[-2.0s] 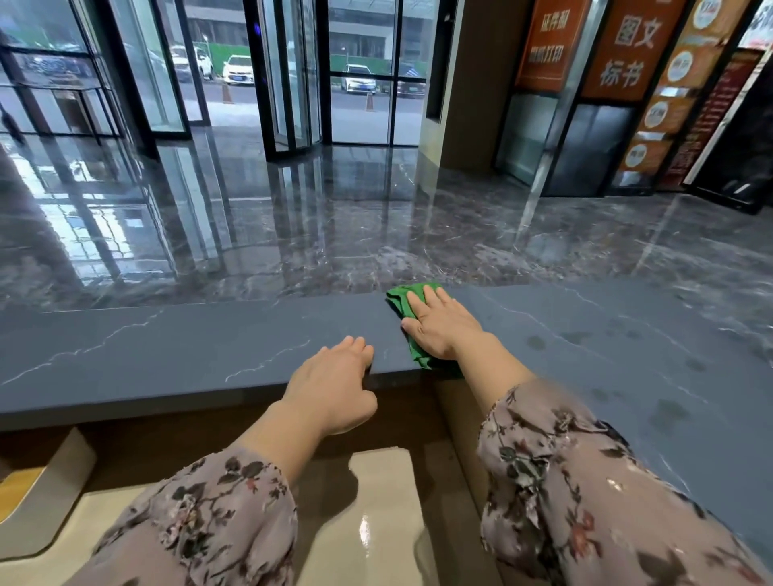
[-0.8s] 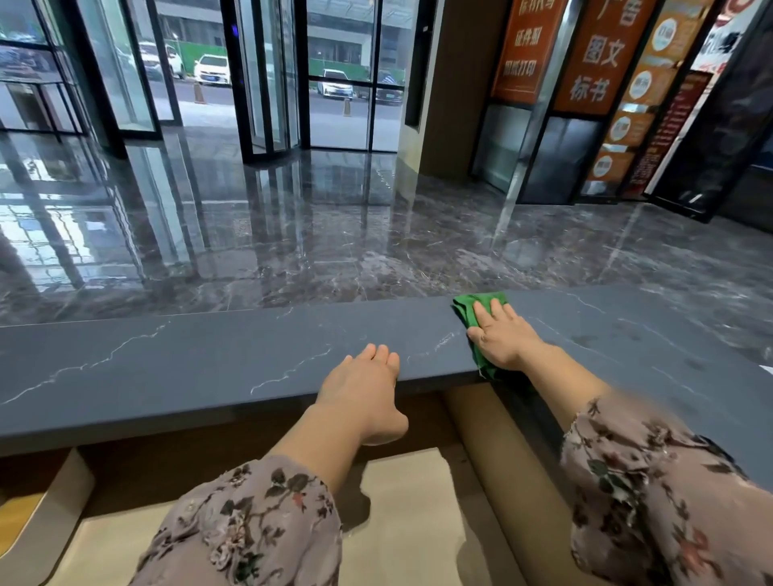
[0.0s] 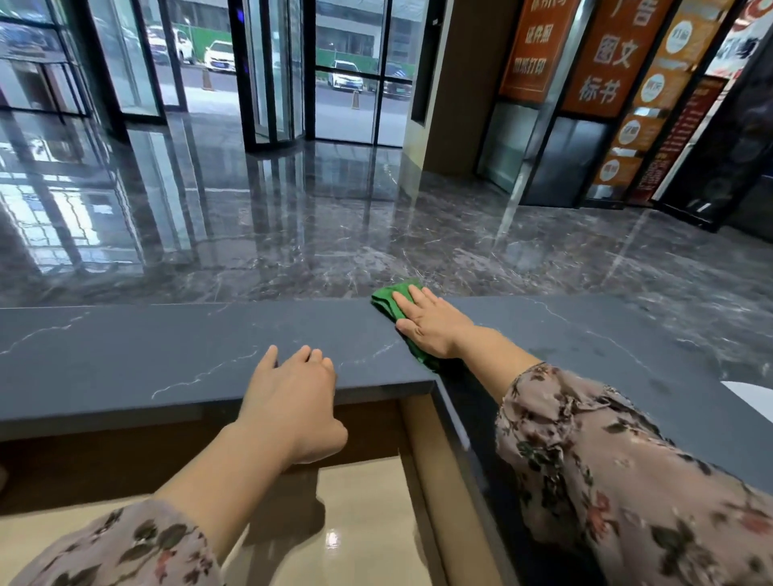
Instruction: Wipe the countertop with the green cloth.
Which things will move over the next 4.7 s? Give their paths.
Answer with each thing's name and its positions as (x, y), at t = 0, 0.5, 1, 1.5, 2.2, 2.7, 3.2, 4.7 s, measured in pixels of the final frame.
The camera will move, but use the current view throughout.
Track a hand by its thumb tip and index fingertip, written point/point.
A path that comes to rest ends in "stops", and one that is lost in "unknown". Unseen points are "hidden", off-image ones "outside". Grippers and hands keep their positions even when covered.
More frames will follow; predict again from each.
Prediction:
green cloth: (402, 313) (514, 320) (458, 322) (562, 314) (592, 307) (502, 338) (584, 304) (670, 387)
left hand: (336, 413)/(332, 368) (415, 414)/(409, 339) (469, 376)/(449, 342) (466, 380)/(451, 369) (475, 371)/(455, 370) (477, 374)/(453, 369) (475, 374)/(452, 370) (603, 501)/(536, 413)
right hand: (399, 319)/(397, 291) (497, 325)/(505, 301) (460, 329)/(450, 301) (551, 323)/(553, 298) (588, 309)/(589, 290) (506, 346)/(492, 318) (581, 306)/(579, 286) (674, 395)/(665, 361)

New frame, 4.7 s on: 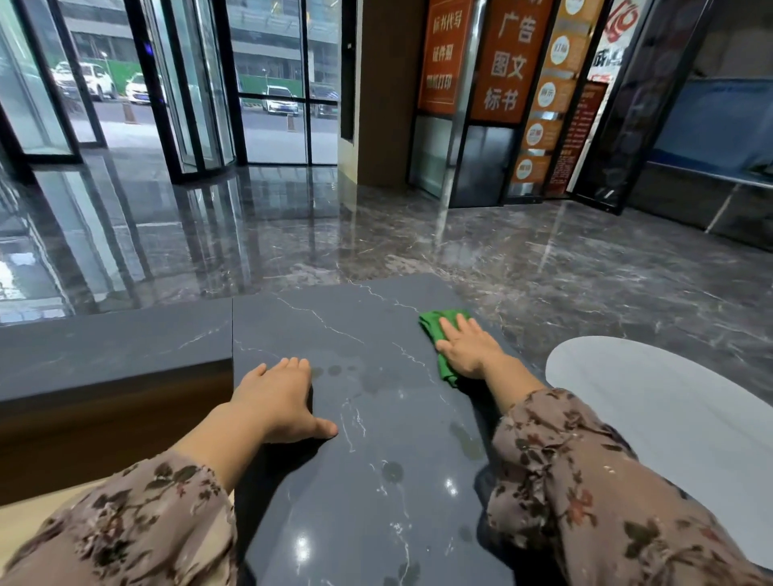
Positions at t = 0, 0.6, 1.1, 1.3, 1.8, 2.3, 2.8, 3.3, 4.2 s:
green cloth: (443, 336) (405, 347) (454, 347) (493, 355) (407, 385) (522, 383) (423, 415) (557, 424) (612, 493)
left hand: (341, 424)/(311, 370) (341, 425)/(311, 399) (341, 428)/(311, 396) (342, 426)/(310, 390) (340, 426)/(311, 391) (341, 419)/(309, 396) (343, 423)/(321, 363) (369, 510)/(339, 426) outside/(376, 521)
right hand: (440, 341)/(444, 317) (393, 358)/(401, 329) (451, 353)/(454, 327) (490, 361)/(497, 336) (400, 397)/(406, 363) (517, 389)/(527, 361) (417, 430)/(425, 389) (560, 433)/(562, 399) (627, 511)/(610, 457)

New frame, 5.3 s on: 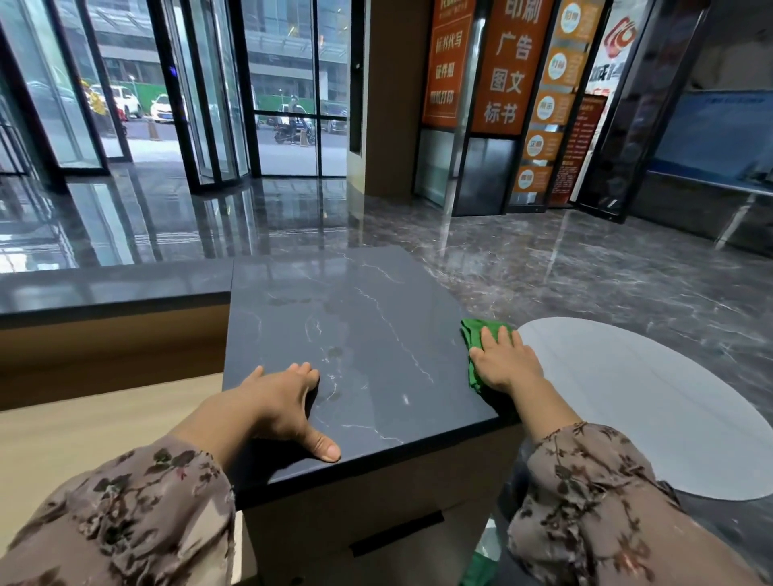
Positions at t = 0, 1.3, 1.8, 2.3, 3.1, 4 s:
green cloth: (484, 343) (429, 319) (315, 289) (254, 288) (224, 303) (384, 298)
left hand: (340, 460)/(319, 377) (243, 333)/(241, 335) (233, 347)/(248, 326) (235, 347)/(242, 324) (227, 362)/(236, 348) (236, 314)/(237, 334)
right hand: (477, 346)/(486, 325) (415, 321)/(432, 304) (304, 292)/(317, 276) (254, 292)/(258, 276) (215, 317)/(220, 296) (375, 306)/(387, 288)

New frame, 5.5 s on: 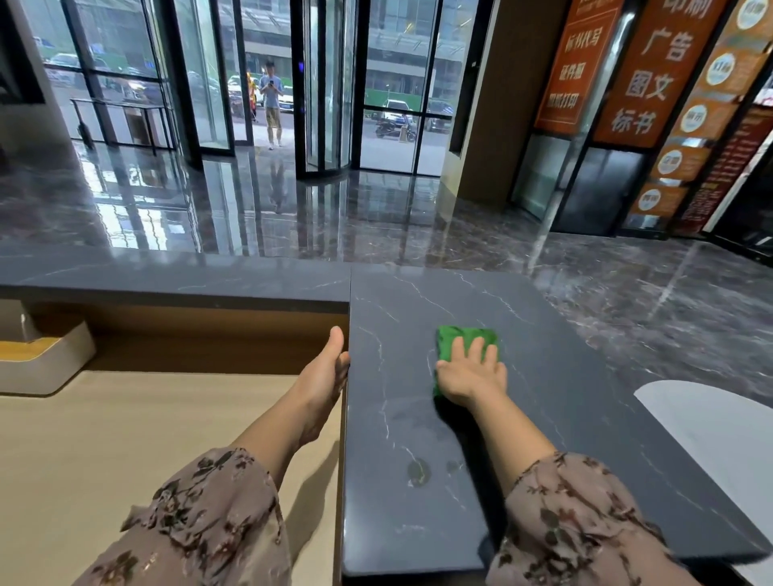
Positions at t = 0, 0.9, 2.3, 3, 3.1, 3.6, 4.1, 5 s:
green cloth: (464, 349) (524, 377) (565, 413) (429, 425) (388, 431) (493, 460) (552, 486) (656, 521)
left hand: (341, 329)/(361, 354) (353, 349)/(375, 372) (389, 380)/(391, 407) (330, 370)/(364, 435) (321, 381)/(367, 427) (329, 412)/(361, 456) (320, 427)/(354, 452) (382, 431)/(384, 501)
right hand: (447, 359)/(463, 335) (520, 389)/(527, 358) (566, 429)/(566, 392) (395, 434)/(422, 390) (352, 445)/(379, 395) (490, 485)/(496, 433) (515, 497)/(544, 454) (645, 563)/(655, 506)

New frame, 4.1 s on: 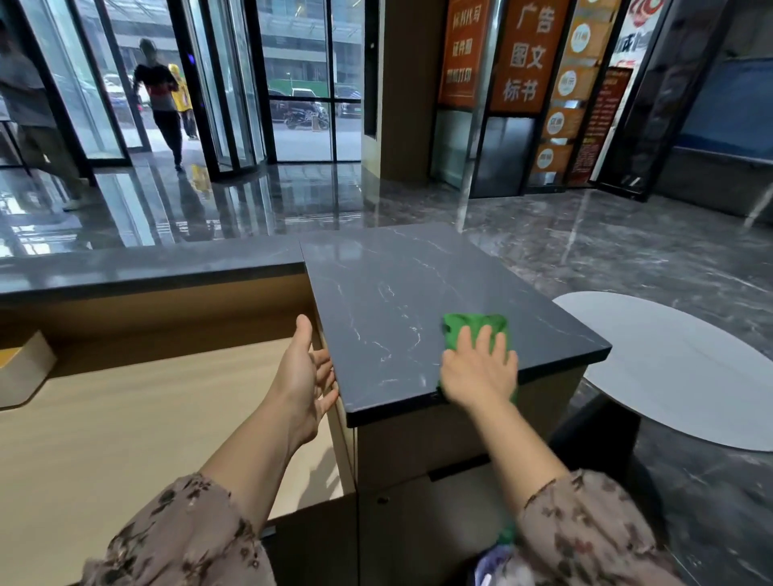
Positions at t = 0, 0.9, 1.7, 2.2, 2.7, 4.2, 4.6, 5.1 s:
green cloth: (476, 338) (542, 346) (412, 368) (348, 367) (328, 332) (316, 298) (319, 331) (226, 344)
left hand: (310, 316)/(336, 345) (354, 310)/(365, 366) (341, 312)/(363, 346) (283, 338)/(329, 362) (270, 313)/(319, 339) (274, 275)/(311, 297) (226, 302)/(266, 335) (130, 335)/(156, 362)
right hand: (453, 350)/(469, 323) (540, 371)/(543, 340) (391, 399)/(405, 350) (326, 406)/(316, 390) (310, 357)/(307, 352) (303, 326)/(296, 301) (322, 347)/(303, 330) (231, 336)/(222, 327)

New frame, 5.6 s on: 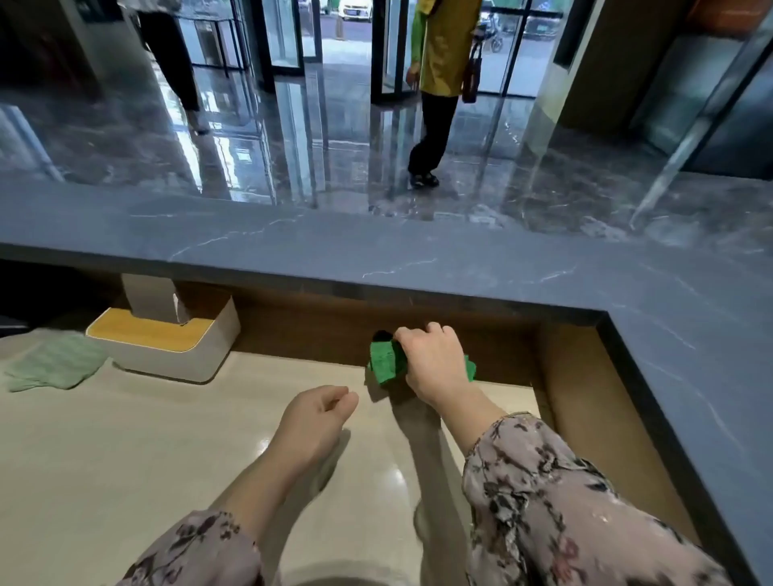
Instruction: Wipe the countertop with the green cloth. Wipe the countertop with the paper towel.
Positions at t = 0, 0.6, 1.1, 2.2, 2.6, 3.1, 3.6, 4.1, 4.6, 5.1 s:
green cloth: (403, 361) (357, 346) (361, 342) (362, 348) stops
white paper towel: (153, 298) (153, 298) (153, 298) (159, 297) (137, 294) (191, 304) (346, 444) (402, 471) (371, 452) (496, 441)
left hand: (354, 394)/(350, 389) (331, 390)/(326, 376) (311, 374)/(308, 357) (143, 301)/(143, 290) (109, 290)/(123, 279) (147, 277)/(160, 263) (313, 395)/(333, 371) (345, 472)/(346, 480) (302, 481)/(299, 391) (302, 485)/(300, 389)
right hand: (411, 358)/(397, 335) (370, 358)/(351, 336) (357, 367)/(346, 345) (176, 320)/(181, 303) (171, 311)/(176, 288) (238, 319)/(240, 295) (399, 441)/(400, 427) (461, 494)/(463, 474) (323, 438)/(358, 402) (459, 423)/(489, 398)

